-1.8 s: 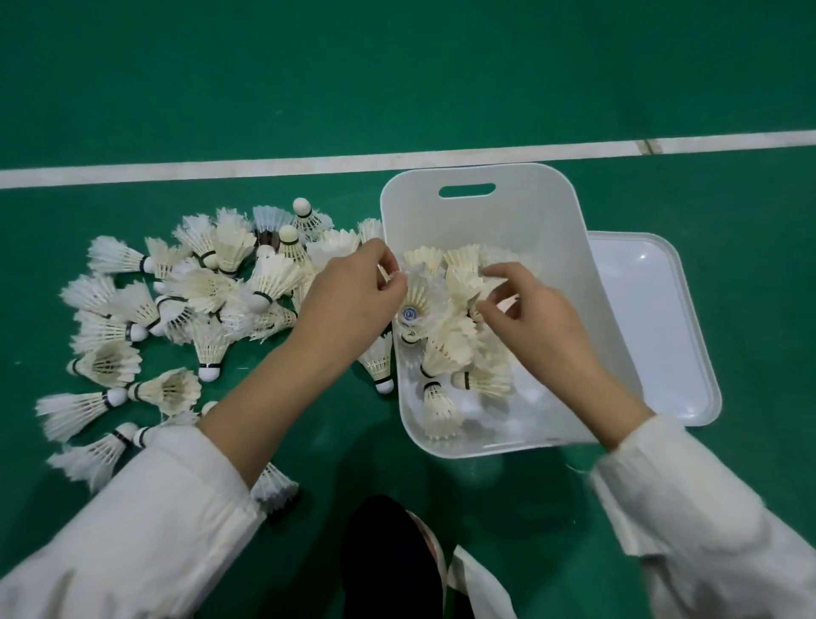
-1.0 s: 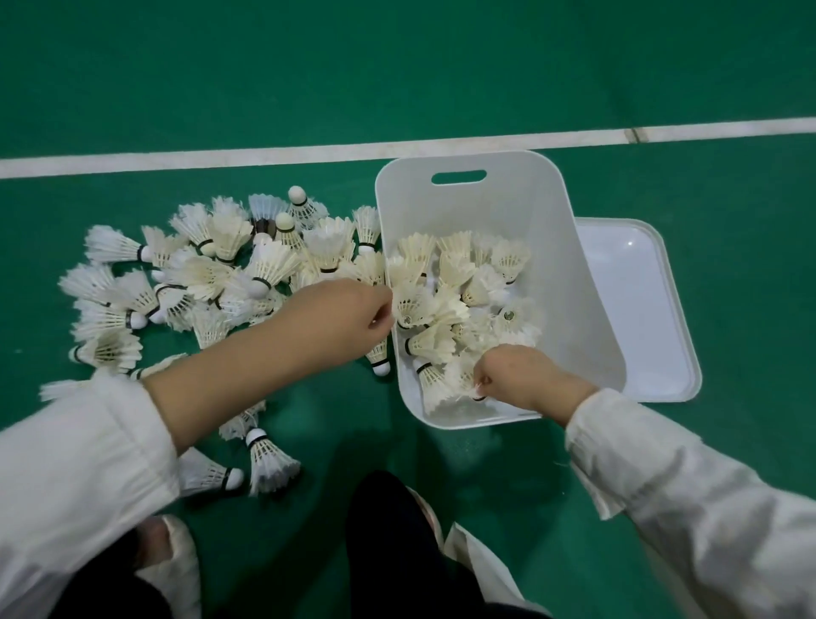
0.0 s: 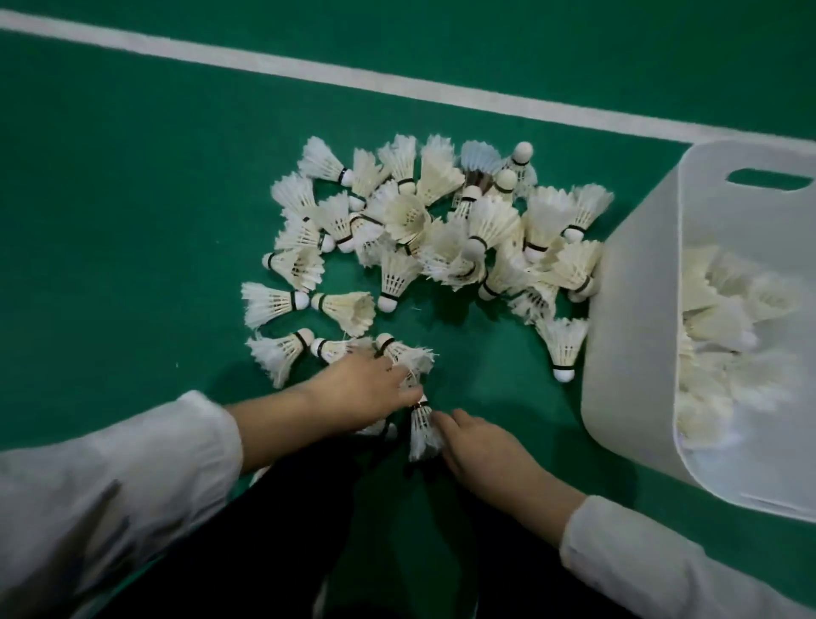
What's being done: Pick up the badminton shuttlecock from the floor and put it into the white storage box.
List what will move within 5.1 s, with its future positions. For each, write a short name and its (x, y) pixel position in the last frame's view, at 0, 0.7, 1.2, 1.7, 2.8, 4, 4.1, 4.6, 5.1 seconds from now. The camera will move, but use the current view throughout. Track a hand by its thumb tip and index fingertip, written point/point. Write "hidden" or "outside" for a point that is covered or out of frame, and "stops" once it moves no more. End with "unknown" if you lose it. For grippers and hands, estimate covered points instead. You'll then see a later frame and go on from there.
white feather shuttlecock: (423, 431) (467, 340) (455, 337) (463, 333) (792, 451) outside outside hidden hidden
white feather shuttlecock: (405, 357) (390, 339) (337, 246) (342, 274) (787, 241) (735, 326) (724, 319) (752, 333) (785, 348)
cream feather shuttlecock: (345, 310) (345, 310) (360, 315) (358, 333) outside outside outside (773, 450) (813, 462)
left hand: (384, 386)/(422, 373) (384, 351)/(372, 351) (364, 285)/(346, 276) (352, 298)/(343, 302) outside outside (806, 296)/(785, 263) (813, 345)/(791, 341) outside/(799, 385)
right hand: (441, 441)/(432, 408) (489, 337)/(479, 312) (483, 352)/(463, 329) (468, 350)/(471, 351) outside outside outside (800, 483)/(775, 433) outside/(799, 352)

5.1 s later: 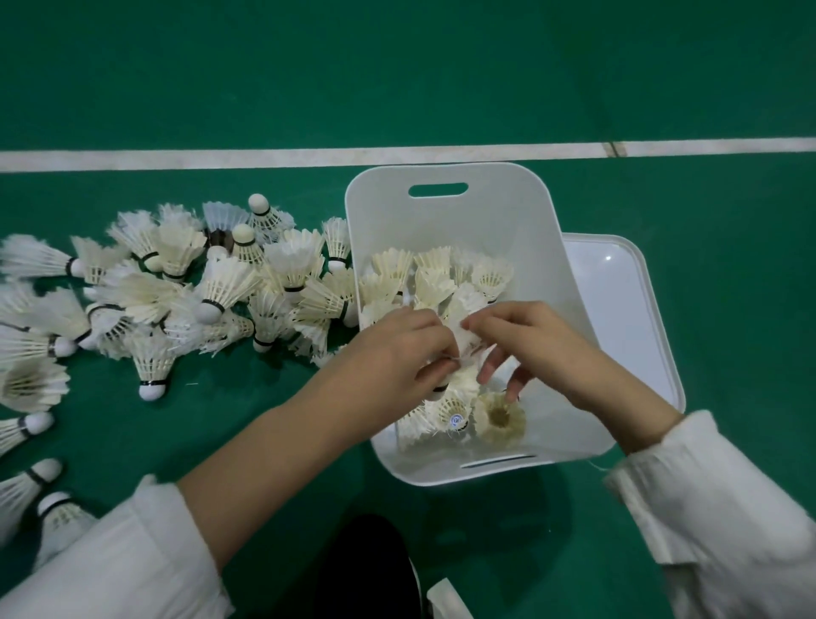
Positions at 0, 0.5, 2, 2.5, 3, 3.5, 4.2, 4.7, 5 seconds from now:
white feather shuttlecock: (462, 328) (503, 349) hidden hidden hidden hidden hidden (507, 371) (507, 371)
frayed white shuttlecock: (61, 526) hidden hidden outside (16, 540) (16, 467) (183, 417) (327, 380) (369, 381)
white feather shuttlecock: (143, 539) (143, 539) (110, 549) (104, 558) (156, 429) (121, 364) (440, 336) (421, 351) (435, 351)
white feather shuttlecock: (22, 494) (22, 494) (22, 494) (22, 494) (22, 494) (50, 396) (204, 277) (319, 273) (370, 288)
left hand: (460, 362)/(447, 364) (364, 292)/(369, 292) (53, 559)/(56, 540) outside outside outside/(2, 430) (175, 347)/(169, 358) (328, 323)/(327, 331) (365, 334)/(365, 341)
right hand: (469, 326)/(458, 331) (535, 322)/(535, 334) (96, 544)/(78, 510) (115, 556)/(101, 558) (186, 441)/(170, 441) (123, 374)/(126, 368) (448, 367)/(443, 359) (428, 372)/(420, 377) (434, 357)/(434, 326)

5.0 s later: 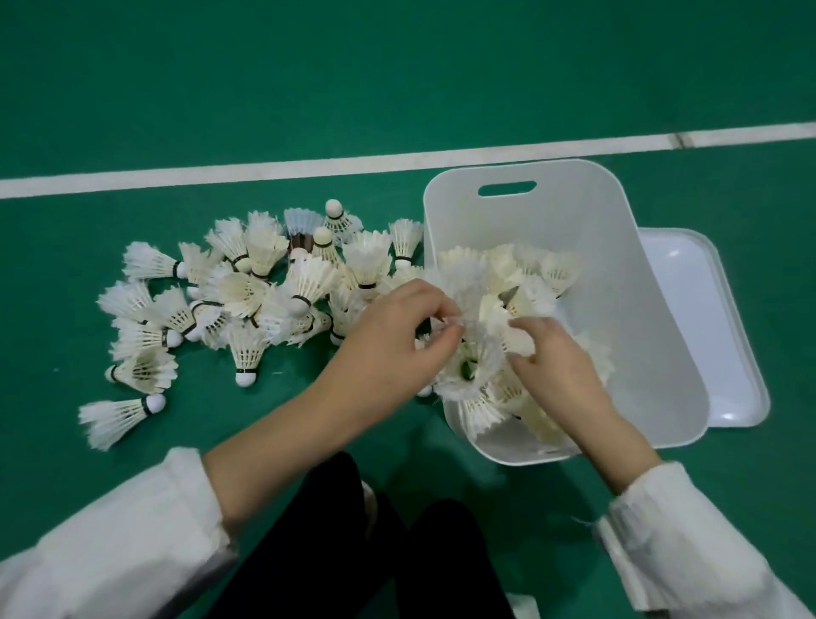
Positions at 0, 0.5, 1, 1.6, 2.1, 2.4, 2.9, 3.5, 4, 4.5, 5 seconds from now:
frayed white shuttlecock: (467, 364) (462, 376) (412, 310) (383, 290) (521, 209) (553, 279) (538, 288) hidden hidden hidden hidden
white feather shuttlecock: (459, 281) (465, 288) (485, 290) (497, 341) stops
white feather shuttlecock: (246, 352) (246, 352) (246, 352) (246, 352) (246, 352) (246, 352) hidden hidden (243, 359) (250, 391) (239, 391)
left hand: (462, 321)/(461, 328) (460, 335)/(462, 336) (399, 292)/(397, 302) (365, 268)/(358, 289) (380, 271)/(390, 284) (366, 337)/(363, 342) (278, 354)/(282, 355) (262, 381)/(260, 350) (239, 373)/(225, 359) (173, 397)/(161, 387) (97, 416)/(88, 420)
right hand: (510, 347)/(508, 318) (481, 269)/(486, 290) (504, 290)/(502, 285) (484, 262)/(488, 226) (510, 237)/(506, 233) (551, 283)/(549, 286) (539, 302)/(531, 307) (385, 279)/(394, 292) (274, 401)/(276, 383) (242, 395)/(251, 393) (233, 400)/(236, 400)

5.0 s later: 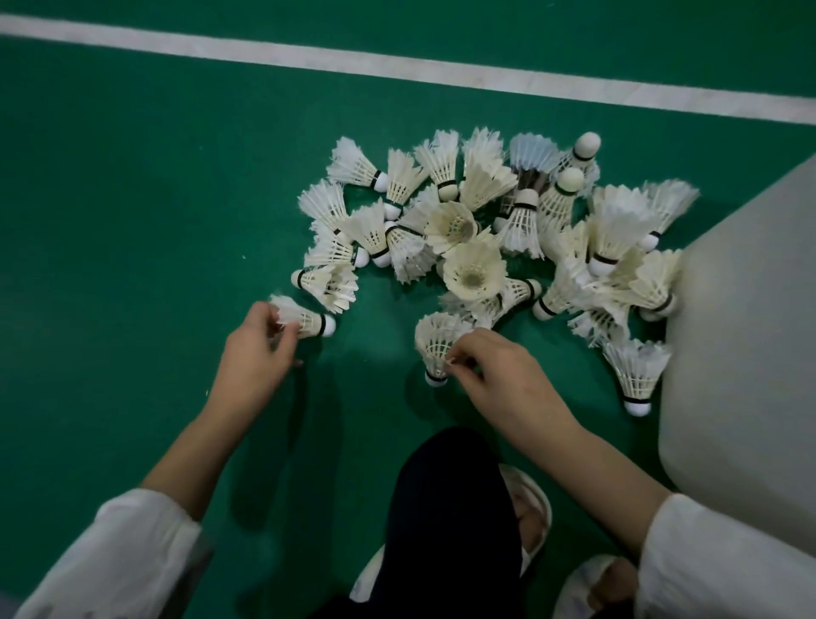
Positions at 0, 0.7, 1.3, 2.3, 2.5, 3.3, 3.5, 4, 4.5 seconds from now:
white feather shuttlecock: (440, 345) (432, 317) (443, 323) outside (814, 303) (798, 317) stops
white feather shuttlecock: (302, 319) (290, 244) (267, 289) (801, 229) (782, 262) (799, 225) (721, 264) (738, 295) outside
cream feather shuttlecock: (328, 285) (323, 303) (319, 319) (811, 337) (792, 361) outside outside (749, 411) hidden
white feather shuttlecock: (335, 249) (337, 254) (334, 275) stops
left hand: (296, 324)/(287, 326) (315, 292)/(303, 281) (303, 340)/(291, 327) outside/(798, 317) outside/(779, 337) outside (758, 269)/(798, 217) (759, 330)/(768, 332) outside
right hand: (446, 357)/(446, 358) (440, 341)/(440, 345) (449, 345)/(449, 349) outside (797, 318)/(785, 324) outside outside (786, 405)/(770, 395) outside

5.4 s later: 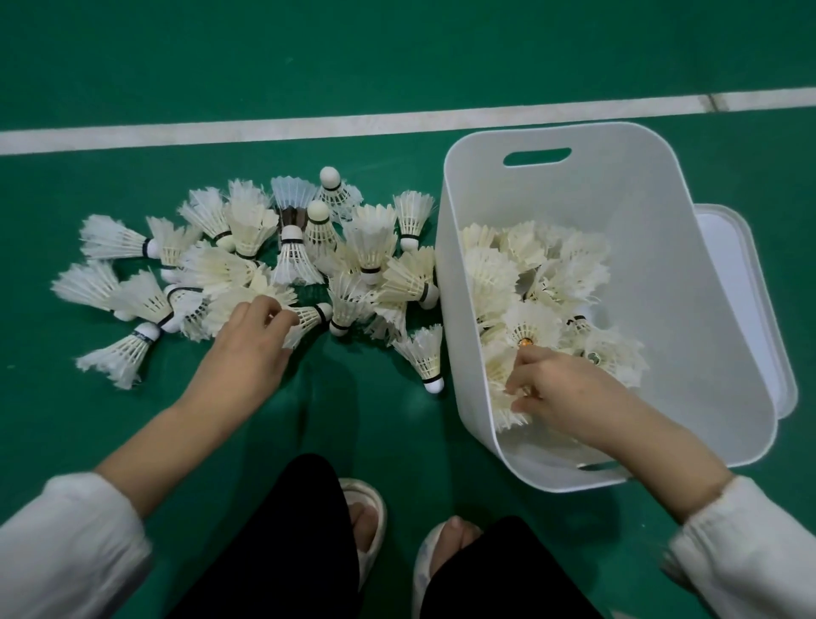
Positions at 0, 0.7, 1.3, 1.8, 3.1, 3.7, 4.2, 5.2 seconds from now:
cream feather shuttlecock: (233, 308) (184, 324) (95, 343) (128, 425) (376, 417) (417, 425) (454, 267) (604, 284)
white feather shuttlecock: hidden (238, 350) (219, 382) (246, 371) (529, 351) (513, 353) stops
white feather shuttlecock: (189, 310) (189, 310) (189, 310) (188, 312) (436, 302) (469, 320) (588, 255) (583, 273)
left hand: (276, 358)/(284, 327) (238, 344)/(225, 332) (141, 358)/(131, 368) (160, 340)/(157, 340) (413, 289)/(394, 329) (450, 308)/(425, 343) (473, 291)/(448, 295) (572, 331)/(580, 315)
right hand: (505, 395)/(494, 379) (278, 369)/(264, 352) (268, 371)/(244, 359) (264, 371)/(267, 370) (554, 375)/(546, 376) (564, 331)/(562, 276) (623, 274)/(613, 275) (609, 330)/(610, 324)

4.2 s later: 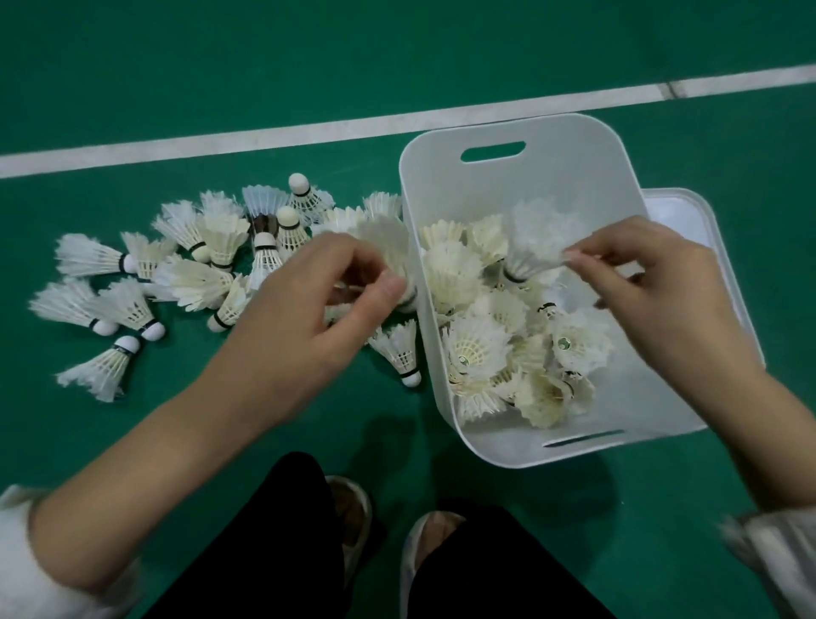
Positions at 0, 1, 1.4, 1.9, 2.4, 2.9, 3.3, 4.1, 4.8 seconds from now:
cream feather shuttlecock: (389, 255) (543, 264) (574, 329) (572, 340) stops
white feather shuttlecock: (535, 240) (536, 258) (536, 265) (536, 265) hidden hidden hidden hidden hidden
white feather shuttlecock: (101, 369) (101, 369) (101, 369) (101, 369) (101, 369) (104, 367) (109, 355) (117, 362) (127, 417)
white feather shuttlecock: (130, 309) (130, 309) (130, 309) (130, 309) (130, 309) (130, 309) (130, 309) (130, 309) (157, 335)
white feather shuttlecock: (320, 299) (320, 299) (320, 299) (320, 299) (320, 299) (306, 326) (290, 352) (297, 349) (282, 333)
left hand: (407, 276)/(391, 283) (508, 309)/(519, 295) (420, 329)/(427, 316) (361, 348)/(369, 334) (199, 351)/(204, 338) (83, 367)/(59, 405) (91, 369)/(85, 366) (74, 358)/(72, 360) (132, 343)/(133, 345)
right hand: (563, 255)/(557, 257) (549, 307)/(553, 302) (579, 349)/(587, 356) (574, 323)/(563, 300) (306, 341)/(295, 321) (304, 321)/(302, 298) (283, 367)/(287, 373) (287, 361)/(286, 364) (278, 336)/(278, 341)

